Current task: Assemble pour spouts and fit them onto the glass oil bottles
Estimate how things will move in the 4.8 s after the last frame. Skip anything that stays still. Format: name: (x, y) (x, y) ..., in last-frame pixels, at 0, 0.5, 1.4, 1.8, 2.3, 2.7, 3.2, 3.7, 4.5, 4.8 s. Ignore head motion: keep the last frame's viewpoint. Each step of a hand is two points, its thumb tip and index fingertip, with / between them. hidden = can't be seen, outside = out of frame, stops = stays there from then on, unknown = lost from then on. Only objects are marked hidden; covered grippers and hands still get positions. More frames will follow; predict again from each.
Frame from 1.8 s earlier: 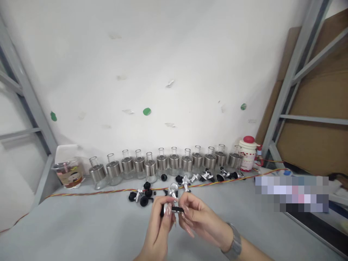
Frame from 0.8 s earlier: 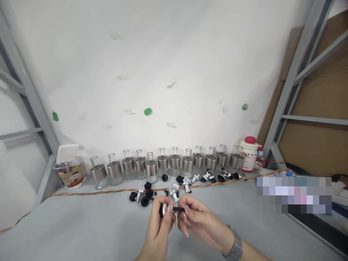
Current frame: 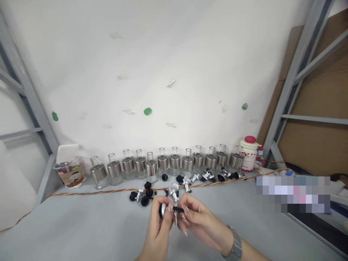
silver pour spout with black stopper: (165, 210) (166, 211) (164, 210) (164, 209) (165, 211) (165, 212) (165, 210) (165, 211) (169, 231) (167, 220)
black spout lever: (178, 209) (179, 209) (177, 209) (177, 208) (176, 211) (177, 212) (177, 210) (180, 211) (182, 224) (181, 220)
left hand: (170, 204)/(171, 206) (171, 205)/(172, 207) (170, 204)/(170, 206) (170, 201)/(169, 205) (169, 205)/(170, 208) (169, 208)/(170, 209) (171, 203)/(170, 207) (172, 208)/(171, 207) (179, 228)/(177, 225) (175, 213)/(175, 214)
right hand: (187, 210)/(185, 212) (184, 206)/(185, 212) (183, 207)/(184, 213) (183, 206)/(185, 215) (182, 210)/(182, 215) (183, 208)/(181, 214) (182, 207)/(183, 214) (186, 214)/(182, 215) (190, 228)/(183, 228) (187, 226)/(177, 220)

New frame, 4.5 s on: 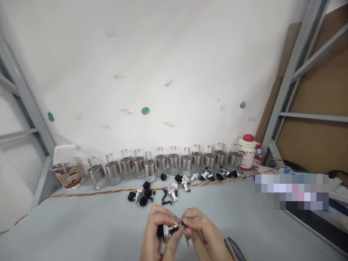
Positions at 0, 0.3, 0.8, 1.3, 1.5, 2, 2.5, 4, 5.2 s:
silver pour spout with black stopper: (166, 232) (165, 221) (164, 220) (161, 221) (161, 220) (161, 220) (160, 221) (162, 216) hidden
black spout lever: (180, 225) (179, 221) (179, 220) (178, 222) (177, 219) (179, 218) (178, 219) (175, 215) (178, 214)
left hand: (177, 229)/(174, 225) (173, 213)/(174, 214) (169, 213)/(172, 213) (160, 213)/(169, 218) (164, 215)/(167, 215) (169, 218)/(168, 215) (170, 220)/(167, 216) (165, 212)/(167, 211) unknown
right hand: (188, 229)/(181, 228) (185, 226)/(175, 221) (185, 225)/(178, 219) (188, 225)/(182, 224) (188, 223)/(182, 224) (187, 220)/(181, 223) (185, 225)/(178, 220) (184, 219)/(176, 215) (183, 213)/(179, 217)

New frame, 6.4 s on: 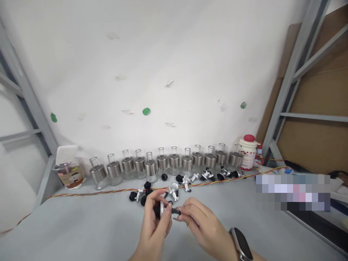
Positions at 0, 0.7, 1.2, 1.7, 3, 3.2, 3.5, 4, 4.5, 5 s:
silver pour spout with black stopper: (162, 210) (164, 210) (161, 209) (163, 209) (201, 175) (218, 167) (226, 172) stops
silver pour spout body: (186, 182) (186, 182) (186, 182) (186, 182) (186, 182) (186, 182) (186, 182) (187, 185) (187, 184) (176, 194)
black rubber stopper: (144, 201) (144, 201) (144, 201) (144, 201) (144, 201) (144, 201) (144, 201) (151, 195) (159, 189) (167, 194)
left hand: (167, 204)/(164, 193) (171, 203)/(167, 193) (176, 203)/(166, 194) (176, 206)/(168, 194) (166, 199)/(165, 186) (165, 198)/(163, 183) (165, 199)/(163, 183) (150, 197)/(146, 193) (160, 189)/(160, 187) (166, 189)/(166, 188)
right hand: (183, 217)/(178, 217) (182, 213)/(180, 218) (180, 218)/(175, 214) (188, 199)/(187, 209) (203, 174)/(204, 179) (214, 168)/(213, 171) (193, 183)/(192, 179) (190, 190)/(188, 185) (187, 186)/(184, 176) (180, 202)/(177, 181)

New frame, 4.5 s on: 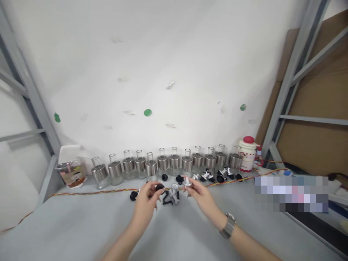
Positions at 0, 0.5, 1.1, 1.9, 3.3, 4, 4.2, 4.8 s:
silver pour spout body: (187, 184) (177, 193) (175, 199) (178, 208) (179, 213) (181, 217) (180, 213) (184, 219)
black rubber stopper: (159, 188) (167, 194) (172, 195) (175, 200) (177, 206) (177, 207) (177, 205) (179, 210)
left hand: (161, 188)/(160, 186) (166, 189)/(166, 188) (176, 208)/(177, 194) (175, 209)/(177, 190) (179, 214)/(176, 206) (181, 217)/(177, 208) (180, 215)/(176, 202) (180, 216)/(179, 212)
right hand: (187, 186)/(184, 177) (180, 201)/(177, 181) (176, 205)/(172, 187) (180, 213)/(176, 204) (182, 221)/(173, 202) (181, 224)/(181, 215) (181, 219)/(175, 202) (186, 220)/(182, 218)

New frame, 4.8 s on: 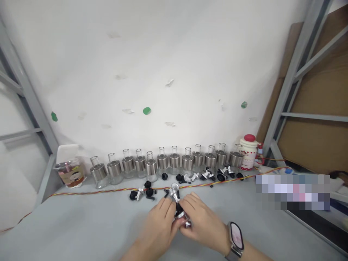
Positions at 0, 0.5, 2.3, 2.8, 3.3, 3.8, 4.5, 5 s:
silver pour spout body: (184, 219) (181, 213) (176, 208) (167, 196) (164, 198) (170, 199) (167, 200) (167, 201)
black rubber stopper: (179, 210) (179, 206) hidden hidden (161, 204) stops
tiny black spout cap: (212, 186) (212, 186) (212, 186) (204, 185) (196, 185) (190, 184) (186, 190) (186, 195)
left hand: (180, 216)/(178, 212) (178, 216)/(177, 201) (173, 206)/(170, 211) (166, 190)/(168, 199) (165, 187)/(171, 201) (172, 192)/(174, 193) (175, 195)/(171, 198) (174, 195)/(170, 199)
right hand: (186, 219)/(182, 218) (183, 216)/(177, 204) (179, 214)/(183, 220) (204, 179)/(213, 180) (208, 181)/(208, 183) (190, 179)/(195, 186) (188, 188)/(187, 188) (185, 193)/(184, 193)

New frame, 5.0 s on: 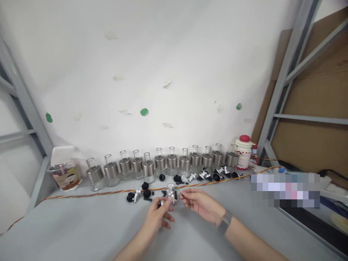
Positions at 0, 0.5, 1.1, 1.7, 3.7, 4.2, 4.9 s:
silver pour spout body: (165, 202) (176, 207) (176, 207) (176, 206) hidden (166, 199) (169, 198)
black rubber stopper: (159, 205) (169, 211) (168, 210) (168, 210) hidden (162, 208) hidden
tiny black spout cap: (182, 196) (175, 190) (179, 196) (176, 197) hidden hidden hidden
black spout lever: (176, 195) hidden hidden hidden (175, 198) (175, 195) (175, 206)
left hand: (171, 196)/(168, 200) (183, 210)/(177, 206) (181, 207)/(178, 206) (180, 207)/(177, 207) unknown
right hand: (182, 194)/(181, 193) (182, 187)/(183, 190) (180, 196)/(179, 198) (178, 194)/(177, 199) (176, 202)/(178, 204) (183, 193)/(185, 201) (182, 202)/(183, 209)

